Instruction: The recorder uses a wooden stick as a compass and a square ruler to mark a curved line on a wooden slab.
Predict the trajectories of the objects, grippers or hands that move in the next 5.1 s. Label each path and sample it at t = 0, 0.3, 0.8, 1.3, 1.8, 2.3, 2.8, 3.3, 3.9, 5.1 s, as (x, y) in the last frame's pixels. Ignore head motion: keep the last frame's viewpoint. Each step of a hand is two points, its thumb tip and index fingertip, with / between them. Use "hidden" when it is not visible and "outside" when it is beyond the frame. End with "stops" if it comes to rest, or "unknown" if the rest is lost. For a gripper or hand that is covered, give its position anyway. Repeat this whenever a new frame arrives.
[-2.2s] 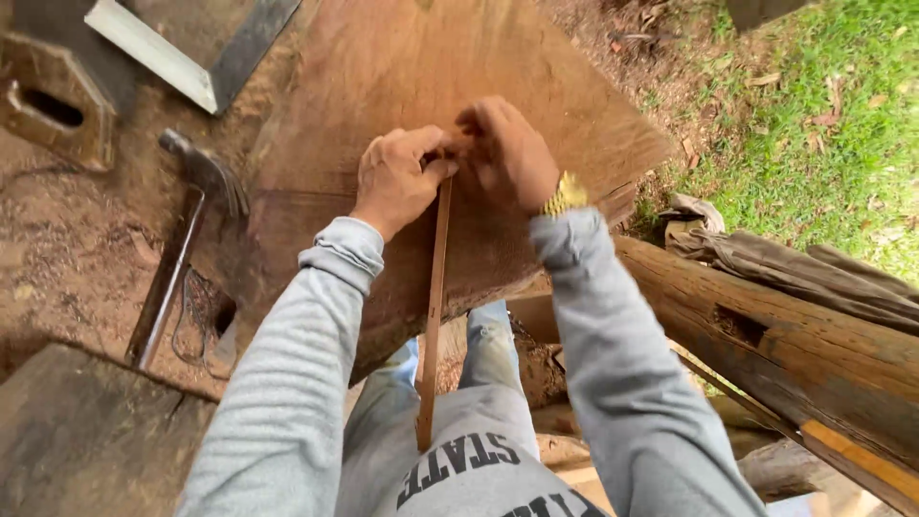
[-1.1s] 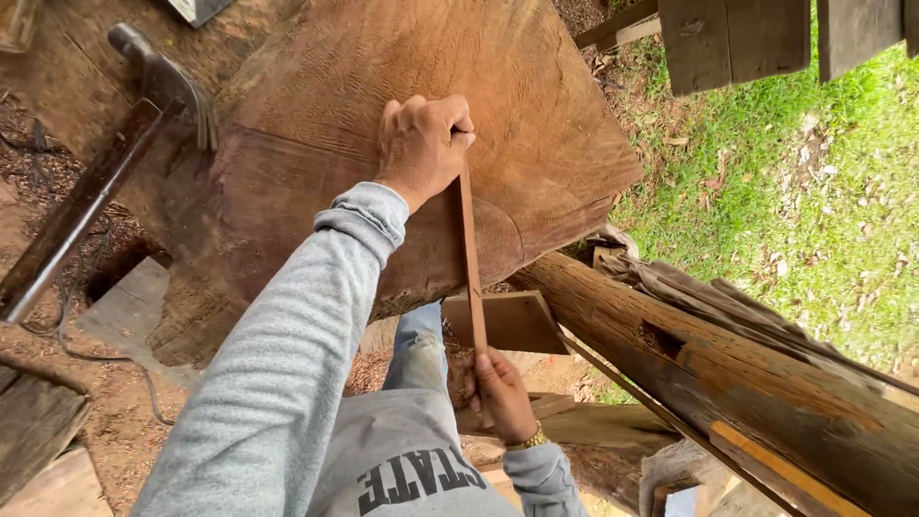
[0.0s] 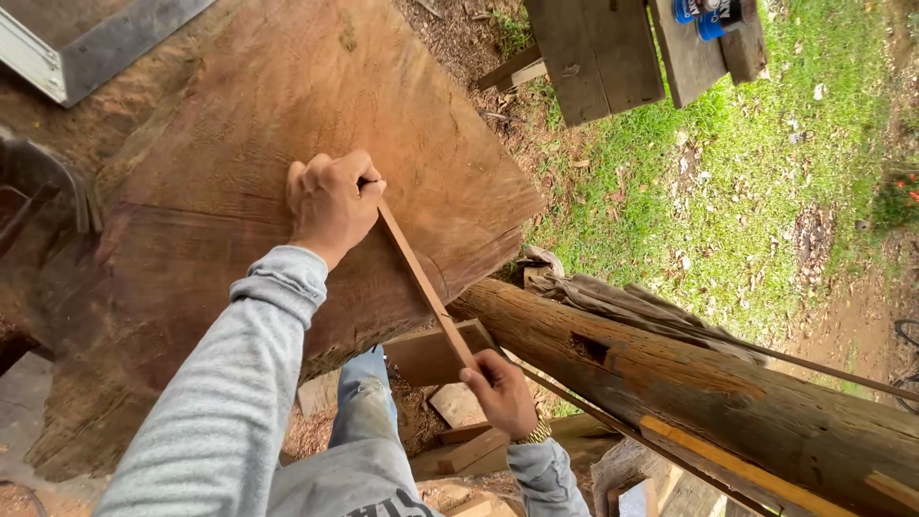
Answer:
thin wooden stick: (435, 302) (452, 281) (468, 235) (477, 194) (493, 149) (501, 123) (476, 83) (459, 54) (460, 47) (437, 29)
left hand: (378, 181)/(372, 188) (380, 183)/(368, 189) (379, 175)/(365, 183) (381, 159)/(371, 167) (384, 145)/(373, 152) (389, 146)/(378, 151) (385, 143)/(376, 152) (377, 143)/(367, 153) (386, 141)/(365, 151) (386, 151)/(383, 156)
right hand: (465, 371)/(469, 376) (497, 333)/(504, 331) (531, 267)/(536, 263) (545, 212)/(553, 200) (557, 147)/(567, 137) (554, 111)/(559, 99) (527, 41)/(525, 32) (497, 4)/outside (501, 1)/outside outside

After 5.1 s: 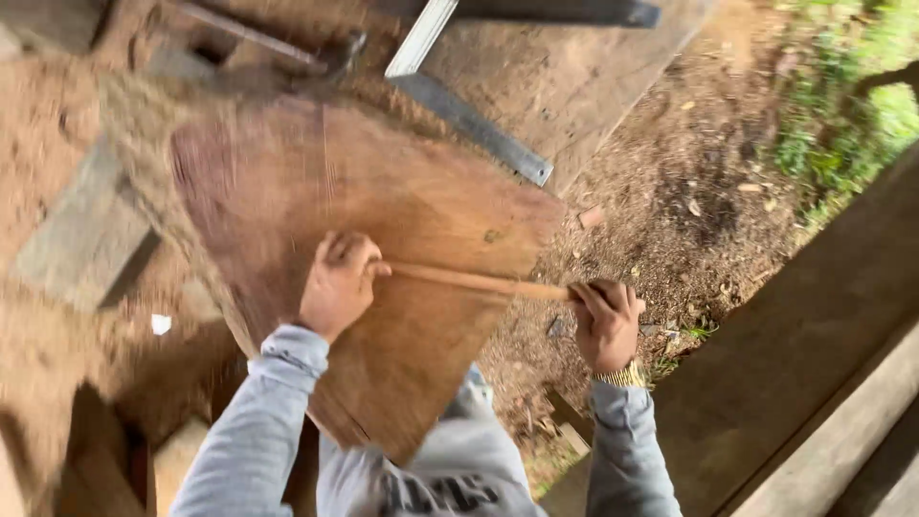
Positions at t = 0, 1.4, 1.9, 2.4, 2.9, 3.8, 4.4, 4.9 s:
thin wooden stick: (503, 286) (474, 167) (453, 156) (442, 149) (423, 145) (436, 142) stops
left hand: (384, 266)/(375, 262) (383, 255)/(376, 256) (415, 270)/(409, 275) (417, 267)/(413, 279) (416, 269)/(414, 281) (428, 277)/(419, 278) stops
right hand: (577, 295)/(579, 281) (534, 113)/(516, 109) (475, 102)/(467, 100) (456, 90)/(448, 91) (430, 88)/(429, 94) (451, 84)/(440, 88) (452, 81)/(437, 85) (453, 92)/(436, 89)

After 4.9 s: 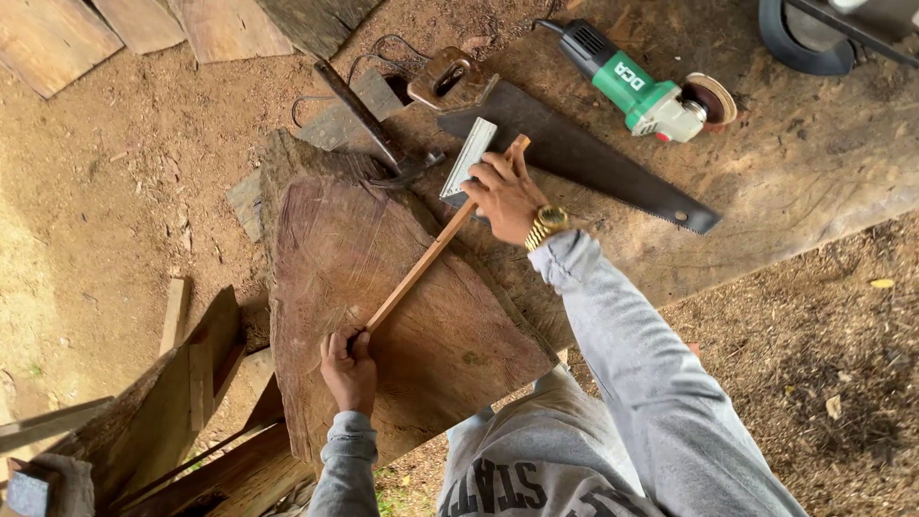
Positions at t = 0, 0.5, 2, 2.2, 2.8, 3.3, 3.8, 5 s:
thin wooden stick: (441, 241) (452, 229) (446, 215) (449, 210) (449, 216) (443, 219) (440, 210) (317, 251)
wedge-shaped wooden slab: (381, 313) (381, 313) (381, 313) (381, 313) (381, 313) (381, 313) (381, 313) (405, 277)
claw hammer: (366, 122) (366, 122) (275, 281) (270, 369) (301, 387) (293, 363) (299, 348) (841, 285)
left hand: (363, 334)/(356, 332) (355, 322)/(350, 319) (279, 278)/(280, 269) (278, 367)/(283, 375) (306, 396)/(299, 376) (304, 375)/(291, 332) (314, 369)/(295, 328) (341, 381)/(301, 386)
right hand: (480, 207)/(468, 196) (387, 303)/(381, 292) (386, 276)/(378, 275) (384, 278)/(376, 279) (395, 279)/(388, 280) (383, 278)/(378, 277) (384, 277)/(381, 277) (801, 304)/(819, 299)

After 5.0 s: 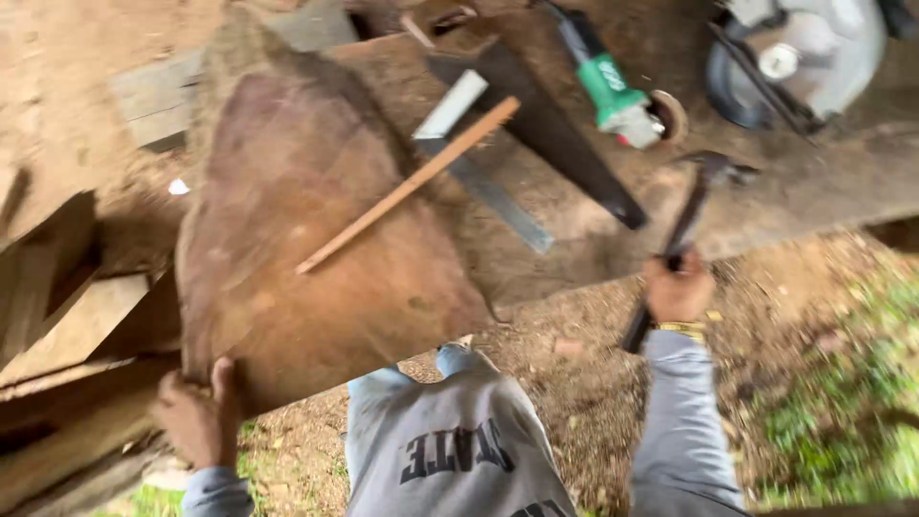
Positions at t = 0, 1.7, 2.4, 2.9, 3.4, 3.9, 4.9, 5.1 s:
wedge-shaped wooden slab: (309, 251) (217, 313) (242, 313) (261, 313) (229, 270) (163, 274) (204, 309) (204, 294)
claw hammer: (679, 237) (534, 214) stops
hand saw with wooden handle: (528, 112) (362, 99) outside (773, 184) (698, 159) (601, 126) stops
metal try square: (448, 158) (448, 158) (448, 158) (448, 158) (448, 158) (279, 80) (290, 70) (316, 35)
left hand: (228, 365)/(171, 376) (289, 461)/(302, 452) unknown
right hand: (654, 258)/(665, 253) (430, 179)/(461, 152) (494, 133)/(501, 138) (750, 216)/(800, 195) unknown

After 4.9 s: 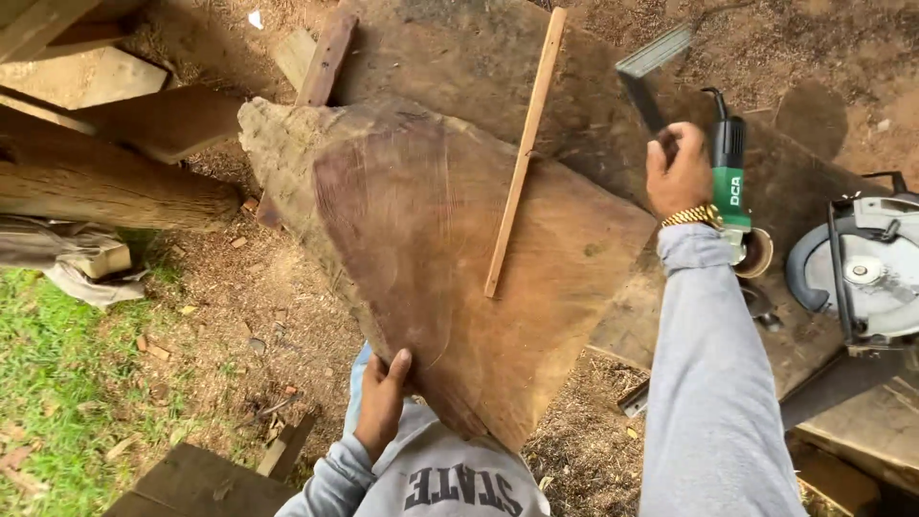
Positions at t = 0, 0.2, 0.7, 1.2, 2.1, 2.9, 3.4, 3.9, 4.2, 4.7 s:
thin wooden stick: (524, 155) (524, 155) (524, 155) (524, 155) (643, 153) (614, 133) (605, 107) (601, 87) (556, 114) (482, 218)
wedge-shaped wooden slab: (459, 251) (463, 237) (445, 212) (530, 244) stops
metal try square: (639, 93) (746, 120) (819, 292) (865, 301) stops
left hand: (406, 346)/(407, 340) (410, 340)/(411, 339) (411, 326)/(415, 330) (369, 325)/(366, 327) (546, 119)/(570, 123) (524, 132)/(549, 117) (531, 96)/(549, 81) (506, 97)/(524, 80) (457, 127)/(467, 101) (384, 233)/(375, 209)
right hand: (653, 146)/(677, 129) (720, 198)/(751, 183) (775, 332)/(800, 339) (712, 322)/(744, 329) (537, 309)/(560, 296) (541, 313)/(557, 296) (587, 254)/(618, 228) (611, 153)/(632, 126) (608, 150)/(629, 124) (600, 150)/(618, 127)

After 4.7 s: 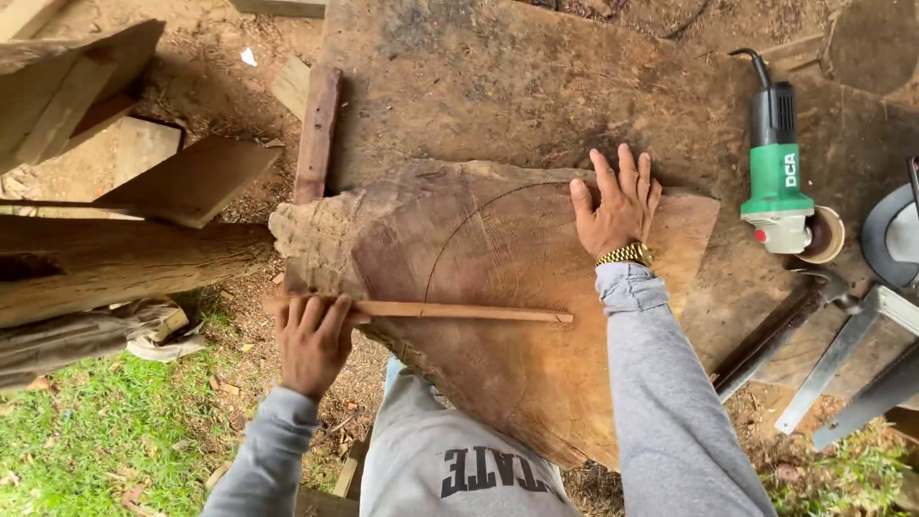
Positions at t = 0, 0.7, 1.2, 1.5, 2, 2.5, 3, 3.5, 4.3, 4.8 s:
thin wooden stick: (422, 310) (421, 346) (441, 402) (416, 394) (402, 387) (388, 399) (423, 413) (459, 394) (525, 419) (542, 407)
left hand: (361, 308)/(348, 287) (368, 379)/(360, 374) (396, 412)/(381, 410) (389, 408)/(378, 403) (374, 384)/(362, 384) (372, 398)/(360, 403) (413, 427)/(404, 433) (454, 437)/(446, 437) (497, 420)/(488, 392) (513, 434)/(515, 417)
right hand: (574, 182)/(594, 150) (550, 153)/(564, 121) (546, 142)/(562, 108) (612, 238)/(668, 194) (592, 439)/(589, 425) (557, 429)/(555, 413) (532, 404)/(509, 405) (537, 392)/(510, 395) (565, 468)/(540, 462) (568, 482)/(570, 479)

